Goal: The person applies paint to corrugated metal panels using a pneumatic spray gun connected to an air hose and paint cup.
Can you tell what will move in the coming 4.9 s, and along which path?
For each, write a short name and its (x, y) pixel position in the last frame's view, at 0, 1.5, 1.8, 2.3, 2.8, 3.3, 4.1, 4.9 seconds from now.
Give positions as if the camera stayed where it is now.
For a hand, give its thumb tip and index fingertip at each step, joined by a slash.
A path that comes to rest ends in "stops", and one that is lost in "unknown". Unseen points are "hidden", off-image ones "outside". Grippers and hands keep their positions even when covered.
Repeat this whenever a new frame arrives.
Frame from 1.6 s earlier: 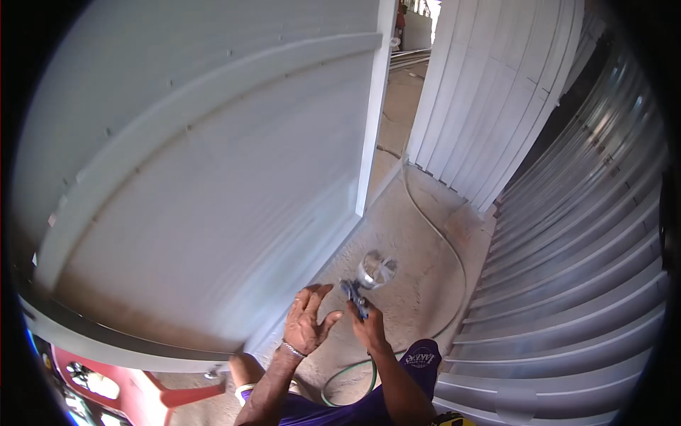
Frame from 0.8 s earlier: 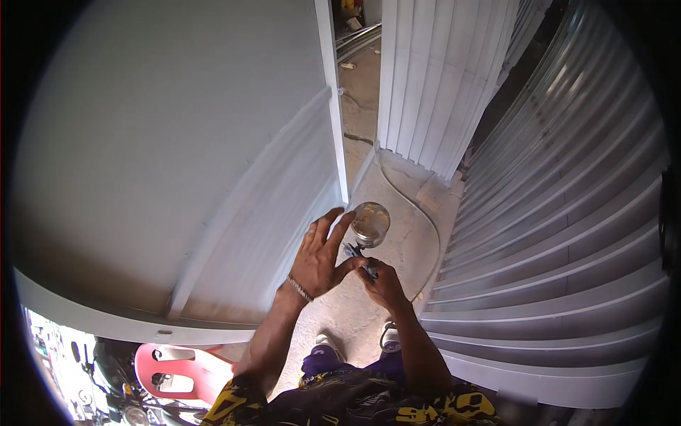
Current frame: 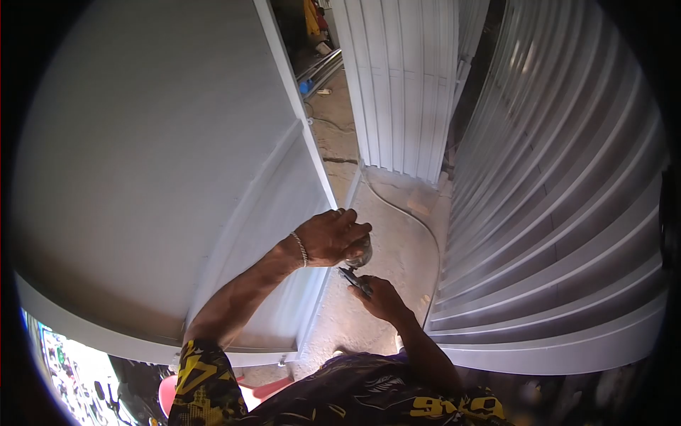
spray gun with metal paint cup: (352, 274) (350, 291) (349, 291) (348, 285) (349, 286) (346, 285) (354, 274) (343, 262)
round metal paint cup lid: (360, 245) (359, 262) (357, 260) (359, 254) (361, 258) (355, 255) (371, 235) hidden
left hand: (361, 252)/(365, 227) (362, 276)/(363, 245) (356, 268)/(359, 240) (359, 265)/(362, 238) (361, 263)/(364, 239) (357, 266)/(360, 239) (373, 241)/(363, 219) (334, 211)/(326, 213)
right hand: (350, 288)/(361, 291) (350, 305)/(355, 304) (351, 304)/(355, 302) (349, 298)/(353, 293) (347, 298)/(350, 293) (350, 299)/(349, 287) (351, 284)/(356, 273) (340, 276)/(343, 261)

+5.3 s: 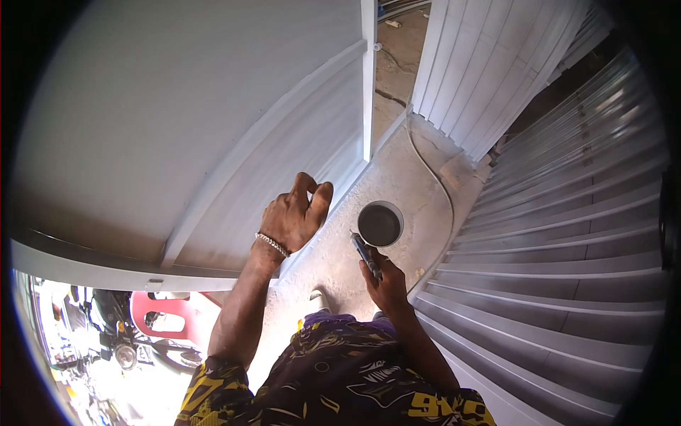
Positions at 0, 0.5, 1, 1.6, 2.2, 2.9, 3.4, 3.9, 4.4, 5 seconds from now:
spray gun with metal paint cup: (367, 245) (368, 265) (376, 258) (377, 257) (364, 270) (369, 269) (393, 217) (383, 215) (374, 221) (378, 226)
round metal paint cup lid: hidden (393, 218) (407, 227) (389, 227) (366, 240) (389, 241) (420, 186) (415, 186) (403, 194) (417, 205)
green air hose: (452, 215) (452, 215) (452, 215) (452, 215) (452, 215) (452, 215) (455, 226) (441, 246) (426, 264) (401, 276)
left hand: (310, 200)/(324, 180) (399, 230)/(382, 198) (409, 237)/(391, 213) (400, 229)/(400, 197) (374, 250)/(386, 215) (391, 259)/(401, 214) (369, 232)/(350, 216) (366, 245)/(382, 243) (359, 247)/(374, 255) (378, 260)/(373, 259)
right hand: (362, 265)/(369, 247) (360, 270)/(365, 260) (373, 273)/(379, 252) (374, 277)/(378, 258) (366, 288)/(366, 269) (368, 285)/(368, 266) (380, 239)/(385, 219) (365, 232)/(380, 229) (407, 217)/(435, 186) (400, 225)/(414, 182)

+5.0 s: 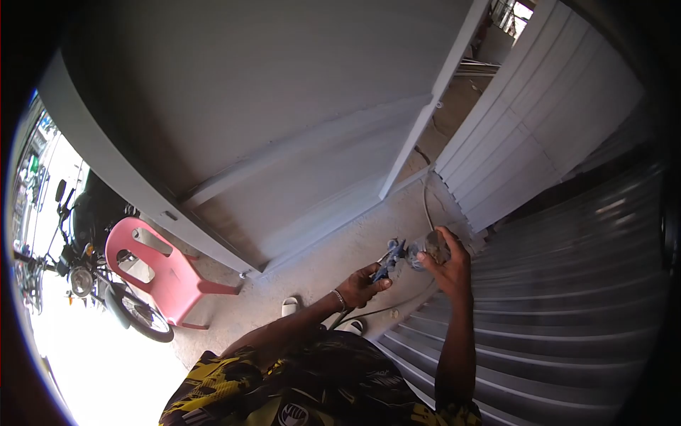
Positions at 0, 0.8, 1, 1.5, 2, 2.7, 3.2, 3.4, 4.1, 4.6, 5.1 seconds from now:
spray gun with metal paint cup: (401, 255) (415, 248) (422, 245) (420, 248) (416, 255) (410, 263) (426, 263) (440, 253) (513, 214) (528, 199) (536, 214)
round metal paint cup lid: (436, 247) (453, 243) (463, 241) (459, 245) (444, 252) (435, 266) (461, 268) (472, 257) (531, 222) (547, 208) (557, 226)
green air hose: (388, 309) (400, 301) (407, 293) (403, 294) (419, 318) (397, 310) (344, 295) (361, 287) (453, 255) (473, 203) (475, 254)
left hand: (392, 281)/(385, 280) (404, 275)/(393, 275) (410, 273)/(398, 271) (410, 273)/(398, 271) (399, 276)/(387, 277) (386, 280)/(381, 281) (405, 278)/(397, 281) (423, 267)/(414, 270) (500, 225)/(494, 227) (517, 200)/(514, 206) (524, 209)/(522, 222)
right hand: (419, 258)/(439, 229) (445, 243)/(462, 222) (469, 241)/(461, 227) (453, 245)/(452, 235) (460, 244)/(445, 238) (453, 256)/(440, 251) (460, 272)/(459, 263) (474, 264)/(469, 254) (543, 232)/(532, 224) (502, 189)/(511, 197) (516, 206)/(517, 214)

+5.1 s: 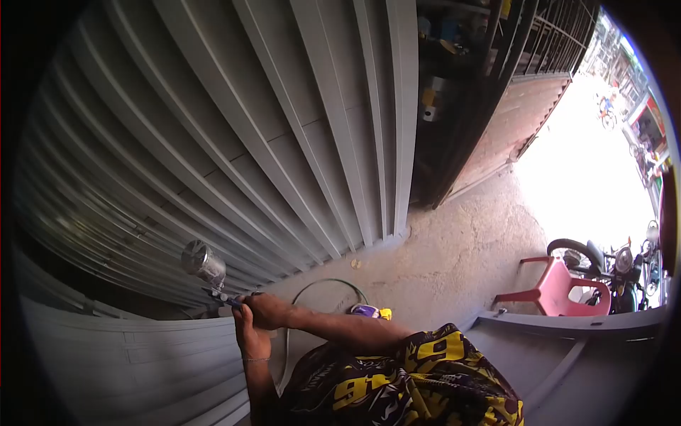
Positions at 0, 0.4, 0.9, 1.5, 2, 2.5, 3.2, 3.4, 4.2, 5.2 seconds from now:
spray gun with metal paint cup: (218, 292) (254, 268) (399, 216) (451, 224) (447, 237) (426, 239) (493, 186) (514, 186) (389, 245) (387, 276)
round metal paint cup lid: (194, 257) (241, 232) (414, 177) (433, 200) (431, 216) (418, 213) (531, 156) (551, 160) (418, 226) (412, 272)
green air hose: (325, 281) (331, 290) (340, 276) (493, 242) (489, 232) (468, 260) (363, 275) (328, 309) (305, 329) (309, 332)
left hand: (242, 308)/(246, 293) (278, 311)/(269, 283) (422, 306)/(428, 290) (475, 238)/(459, 232) (457, 246)/(449, 247) (445, 262)/(423, 243) (368, 329)/(363, 324) (302, 345)/(295, 341) (296, 351)/(299, 346) (302, 354)/(295, 345)
right hand: (245, 317)/(245, 307) (278, 298)/(278, 286) (400, 250)/(402, 245) (471, 250)/(465, 235) (467, 255)/(462, 231) (432, 264)/(432, 239) (478, 218)/(471, 203) (499, 207)/(494, 203) (376, 261)/(381, 262) (372, 286)/(378, 288)

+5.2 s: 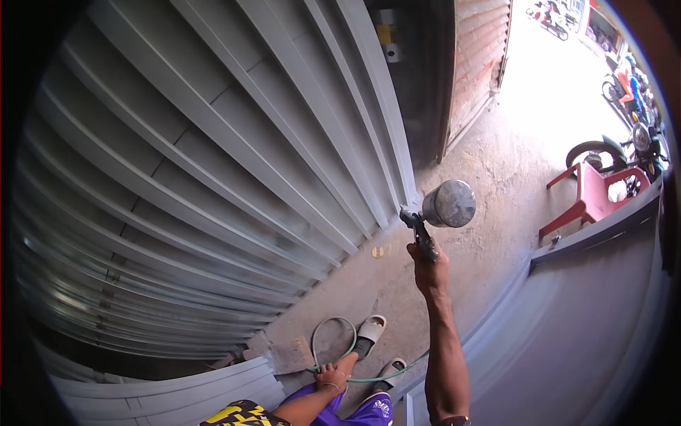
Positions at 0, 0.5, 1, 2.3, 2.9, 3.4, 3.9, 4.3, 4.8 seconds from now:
spray gun with metal paint cup: (424, 225) (413, 256) (412, 260) (403, 226) (395, 187) (388, 182) (406, 228) (411, 249) (412, 259)
round metal paint cup lid: (455, 203) (430, 241) (422, 246) (417, 204) (415, 153) (410, 147) (425, 208) (425, 233) (425, 244)
green air hose: (349, 346) (356, 343) (364, 331) (362, 334) (359, 334) (359, 333) (360, 335) stops
right hand: (409, 247)/(418, 247) (406, 267)/(412, 269) (404, 268)/(410, 270) (395, 237)/(404, 240) (383, 205)/(393, 205) (377, 201)/(391, 201) (397, 241)/(407, 240) (403, 258)/(411, 260) (405, 267)/(411, 269)

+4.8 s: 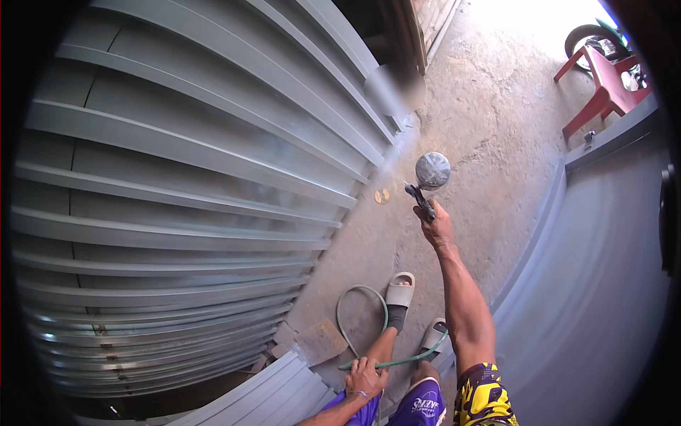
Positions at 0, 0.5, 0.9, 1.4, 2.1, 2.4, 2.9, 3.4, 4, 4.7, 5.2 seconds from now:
spray gun with metal paint cup: (421, 195) (405, 177) (379, 150) (336, 91) (251, 9) (332, 87) (375, 143) (401, 170) (411, 185) (385, 159) (369, 136)
round metal paint cup lid: (433, 169) (416, 146) (390, 110) (354, 29) outside (340, 15) (385, 103) (410, 140) (419, 157) (393, 126) (381, 94)
right hand: (415, 208)/(424, 209) (397, 190)/(408, 192) (373, 168)/(388, 168) (325, 123)/(350, 121) (229, 57)/(276, 55) (319, 117)/(346, 116) (367, 162)/(384, 161) (394, 184)/(406, 184) (405, 197)/(416, 199) (379, 173)/(392, 173) (362, 153)/(377, 153)

